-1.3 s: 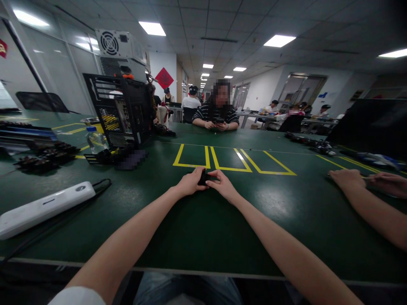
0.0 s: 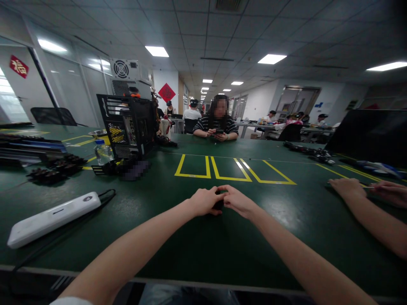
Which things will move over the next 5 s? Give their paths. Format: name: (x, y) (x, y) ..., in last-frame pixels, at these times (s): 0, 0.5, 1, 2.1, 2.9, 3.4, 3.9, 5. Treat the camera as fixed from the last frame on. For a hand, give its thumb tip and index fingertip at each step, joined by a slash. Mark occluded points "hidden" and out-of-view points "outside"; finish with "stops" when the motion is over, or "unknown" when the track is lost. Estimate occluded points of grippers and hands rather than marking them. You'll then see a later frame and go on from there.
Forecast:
black computer mouse: (219, 202) (102, 232) (73, 236) (206, 187) stops
left hand: (222, 214)/(228, 198) (112, 236)/(118, 217) (85, 240)/(96, 224) (210, 197)/(211, 179) stops
right hand: (223, 201)/(216, 189) (240, 200)/(236, 195) (235, 206)/(231, 204) (210, 190)/(209, 183) stops

